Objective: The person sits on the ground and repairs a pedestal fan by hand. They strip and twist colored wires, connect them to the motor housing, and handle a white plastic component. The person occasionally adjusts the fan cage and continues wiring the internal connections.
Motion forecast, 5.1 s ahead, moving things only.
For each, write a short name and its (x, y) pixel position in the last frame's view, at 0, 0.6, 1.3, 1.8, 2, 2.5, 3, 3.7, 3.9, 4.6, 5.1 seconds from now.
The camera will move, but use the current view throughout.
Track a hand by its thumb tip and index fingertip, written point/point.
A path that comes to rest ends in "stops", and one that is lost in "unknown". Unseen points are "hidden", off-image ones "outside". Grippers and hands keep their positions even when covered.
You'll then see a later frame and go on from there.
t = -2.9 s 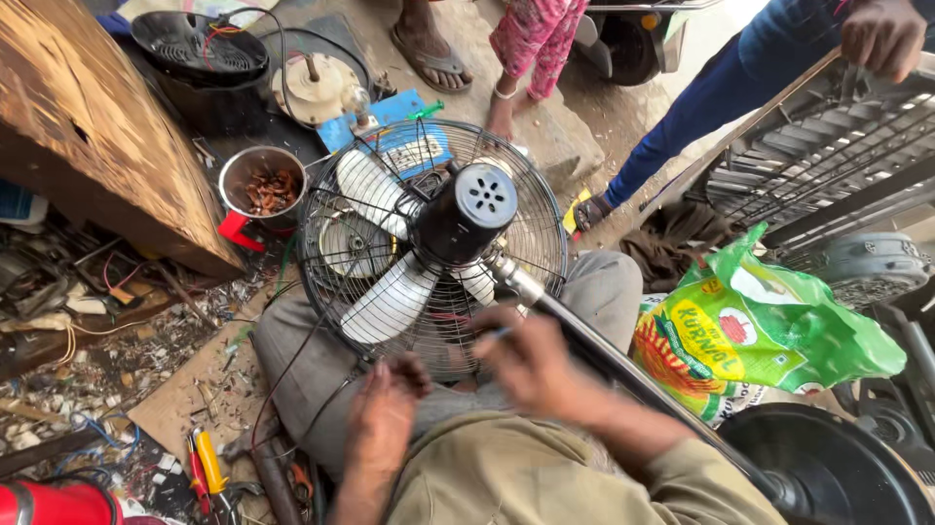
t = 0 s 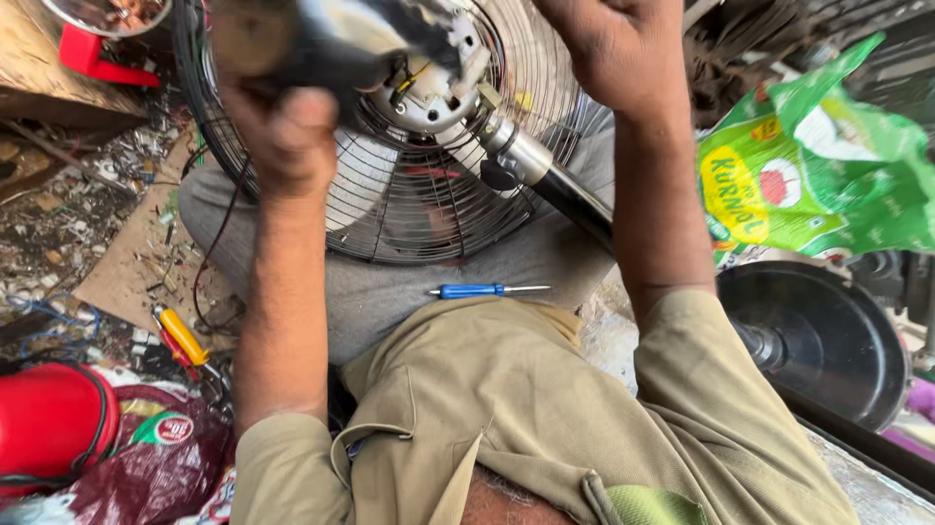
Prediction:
pedestal fan with wire cage: (409, 80) (414, 87) (381, 77) (397, 70) (397, 70) (397, 70) (397, 70) (409, 68) stops
black motor cover: (314, 41) (281, 100) (390, 116) (453, 186) stops
white cylindrical capacitor: hidden hidden (449, 5) (450, 4) (448, 2) (430, 13) (441, 21) (486, 67) (556, 26) (517, 144) (491, 138)
bunch of colored wires: (413, 76) (413, 76) (413, 76) (413, 76) (413, 76) (413, 76) (413, 76) (413, 76) (413, 76) (413, 76) (455, 91)
left hand: (298, 76)/outside (188, 165)/(224, 96) (365, 236)/(345, 192) (263, 217)/(221, 183) (352, 108)/(310, 41) (405, 25)/outside (411, 30)/outside (423, 2)/outside (403, 0)/outside (439, 123)/(440, 97) (436, 79)/(432, 64)
right hand: outside/(546, 4) (483, 63)/outside outside (461, 15)/outside (443, 14)/outside (450, 38)/outside (452, 56)/(470, 16) (484, 100)/(524, 71) (568, 60)/(583, 21) (493, 156)/(524, 109) (450, 137)/(474, 88)

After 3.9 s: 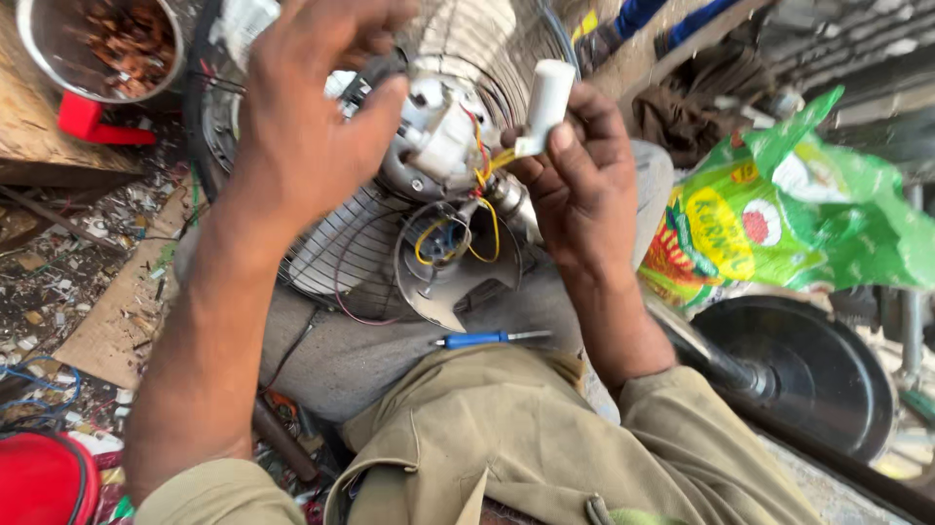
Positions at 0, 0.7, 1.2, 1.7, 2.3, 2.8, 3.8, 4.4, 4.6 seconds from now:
white cylindrical capacitor: (546, 105) (512, 213) (488, 212) (469, 215) (431, 213) (394, 211) hidden hidden hidden
bunch of colored wires: (482, 178) (482, 178) (455, 182) (463, 196) (472, 211) (463, 207) (484, 197) (478, 196) (486, 190)
left hand: (403, 90)/(412, 13) (436, 198)/(438, 176) (437, 164)/(433, 153) (457, 244)/(415, 167) (459, 270)/(438, 224) (420, 246)/(391, 199) (461, 200)/(468, 185) (465, 201)/(454, 194) (475, 192)/(471, 178)
right hand: (560, 138)/(571, 99) (488, 223)/(518, 181) (447, 210)/(471, 166) (480, 238)/(484, 187) (469, 221)/(466, 201) (471, 232)/(474, 205) (497, 220)/(521, 165) (499, 205)/(510, 169) (501, 185)/(511, 147)

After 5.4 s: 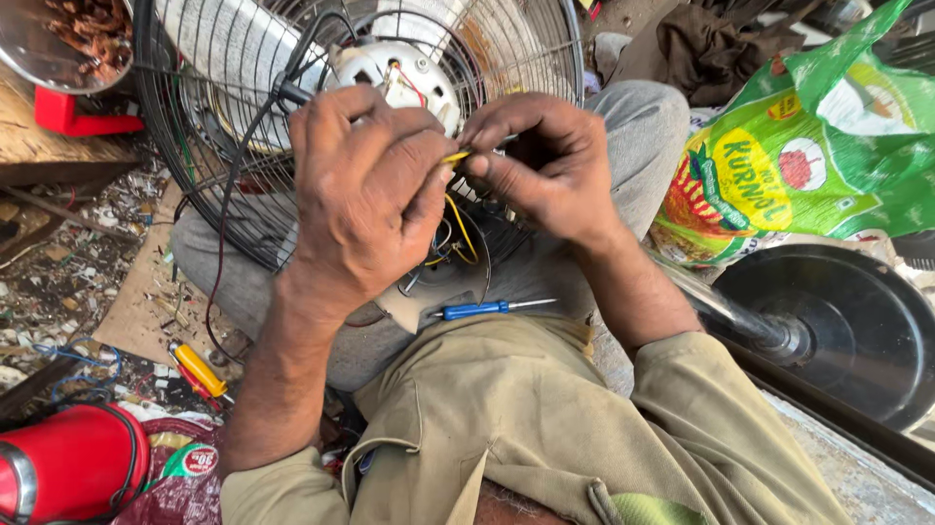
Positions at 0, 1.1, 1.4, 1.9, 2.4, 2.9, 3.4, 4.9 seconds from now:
bunch of colored wires: (454, 163) (446, 155) (447, 158) (436, 144) (439, 130) (442, 131) (463, 183) (463, 148)
left hand: (440, 170)/(438, 147) (433, 145)/(424, 135) (439, 132)/(427, 118) (432, 142)/(408, 94) (435, 117)/(393, 76) (433, 105)/(393, 61) (449, 77)/(433, 46) (432, 40)/outside
right hand: (479, 167)/(492, 146) (464, 153)/(474, 113) (463, 150)/(469, 128) (457, 150)/(459, 129) (452, 132)/(467, 100) (456, 121)/(438, 86) (491, 110)/(471, 75) (453, 59)/(462, 15)

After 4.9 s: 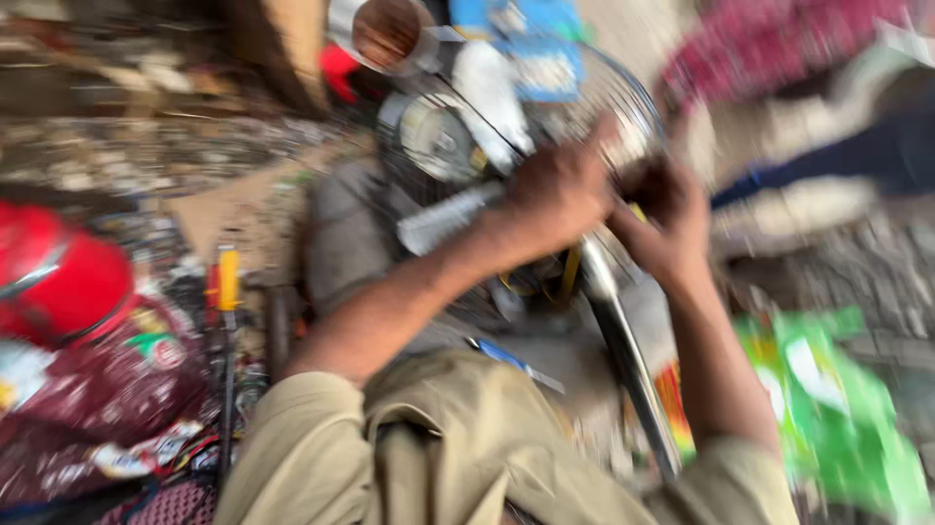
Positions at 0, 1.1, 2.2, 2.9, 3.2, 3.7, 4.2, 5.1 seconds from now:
bunch of colored wires: (573, 248) (562, 235) (561, 233) (564, 231) (572, 227) (571, 228) (564, 227) (566, 251)
small black insulating sleeve: hidden hidden (558, 201) (566, 206) (578, 193) (583, 196) (570, 181) (586, 176)
left hand: (597, 178)/(601, 113) (572, 198)/(560, 147) (554, 210)/(555, 203) (561, 196)/(566, 196) (574, 191)/(581, 186) (577, 200)/(608, 172) (558, 197)/(554, 163) (575, 213)/(599, 191)
right hand: (602, 195)/(624, 176) (583, 220)/(607, 195) (573, 220)/(584, 211) (572, 219)/(589, 203) (584, 206)/(617, 189) (576, 214)/(607, 191) (582, 211)/(610, 186) (576, 210)/(607, 195)

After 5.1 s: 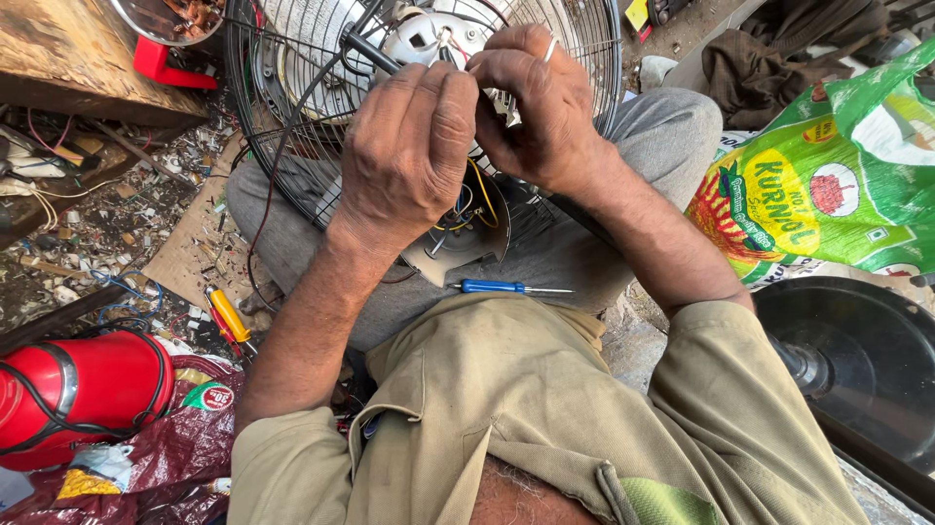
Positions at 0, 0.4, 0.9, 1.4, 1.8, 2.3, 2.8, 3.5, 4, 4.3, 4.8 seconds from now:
bunch of colored wires: (472, 157) (462, 131) (460, 120) (459, 123) (463, 122) (469, 125) (460, 132) (451, 133) (459, 130) (458, 123) (457, 133)
small black insulating sleeve: (444, 55) (449, 67) (452, 72) (469, 80) (465, 82) hidden hidden hidden hidden hidden hidden
left hand: (464, 105)/(462, 71) (443, 87)/(423, 38) (441, 86)/(430, 60) (453, 79)/(447, 7) (460, 79)/(451, 4) (457, 89)/(453, 35) (459, 79)/(449, 23) (452, 103)/(455, 81) (444, 72)/(445, 52) (442, 67)/(444, 45) (456, 69)/(439, 49)
right hand: (471, 94)/(481, 66) (475, 90)/(483, 64) (473, 95)/(480, 82) (483, 103)/(493, 90) (483, 106)/(491, 74) (472, 92)/(477, 45) (476, 85)/(485, 50) (470, 110)/(470, 46) (473, 73)/(497, 42) (472, 62)/(503, 18) (472, 66)/(486, 29)

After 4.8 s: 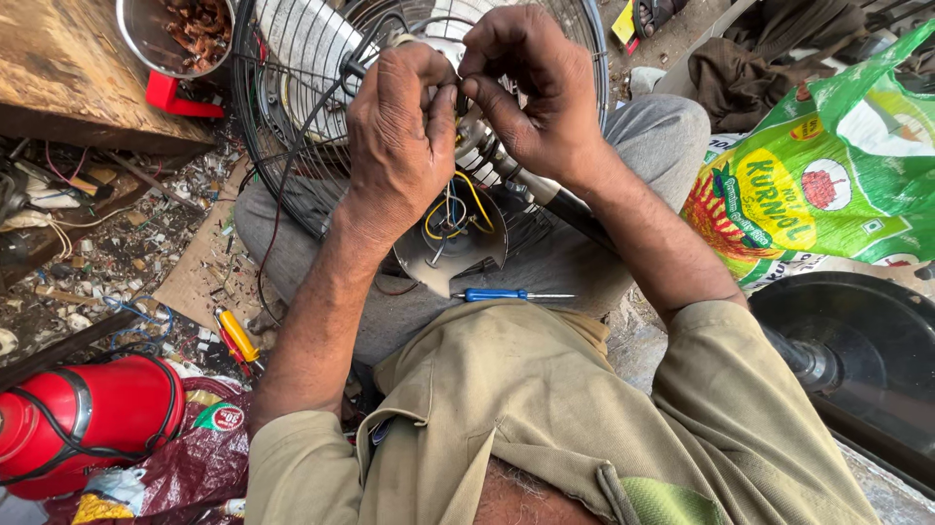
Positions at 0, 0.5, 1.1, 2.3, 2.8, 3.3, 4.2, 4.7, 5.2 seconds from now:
pedestal fan with wire cage: (421, 90) (421, 90) (421, 90) (408, 107) (416, 111) stops
bunch of colored wires: (457, 146) (450, 150) (448, 151) (446, 163) (454, 160) (445, 169) (454, 159) (473, 147) (482, 125)
small black insulating sleeve: hidden hidden (411, 136) (401, 181) (387, 211) (336, 221) hidden hidden hidden
left hand: (454, 86)/(437, 68) (441, 100)/(455, 76) (419, 144)/(397, 134) (404, 187)/(395, 186) (396, 214)/(391, 199) (348, 223)/(336, 218) (269, 212)/(263, 206) (334, 158)/(337, 145) (218, 255)/(211, 259)
right hand: (468, 83)/(481, 48) (458, 92)/(472, 34) (472, 84)/(481, 53) (456, 95)/(464, 95) (518, 32)/(507, 40) (615, 60)/(653, 42) (484, 158)/(462, 139) (517, 131)/(537, 96) (508, 114)/(531, 75)

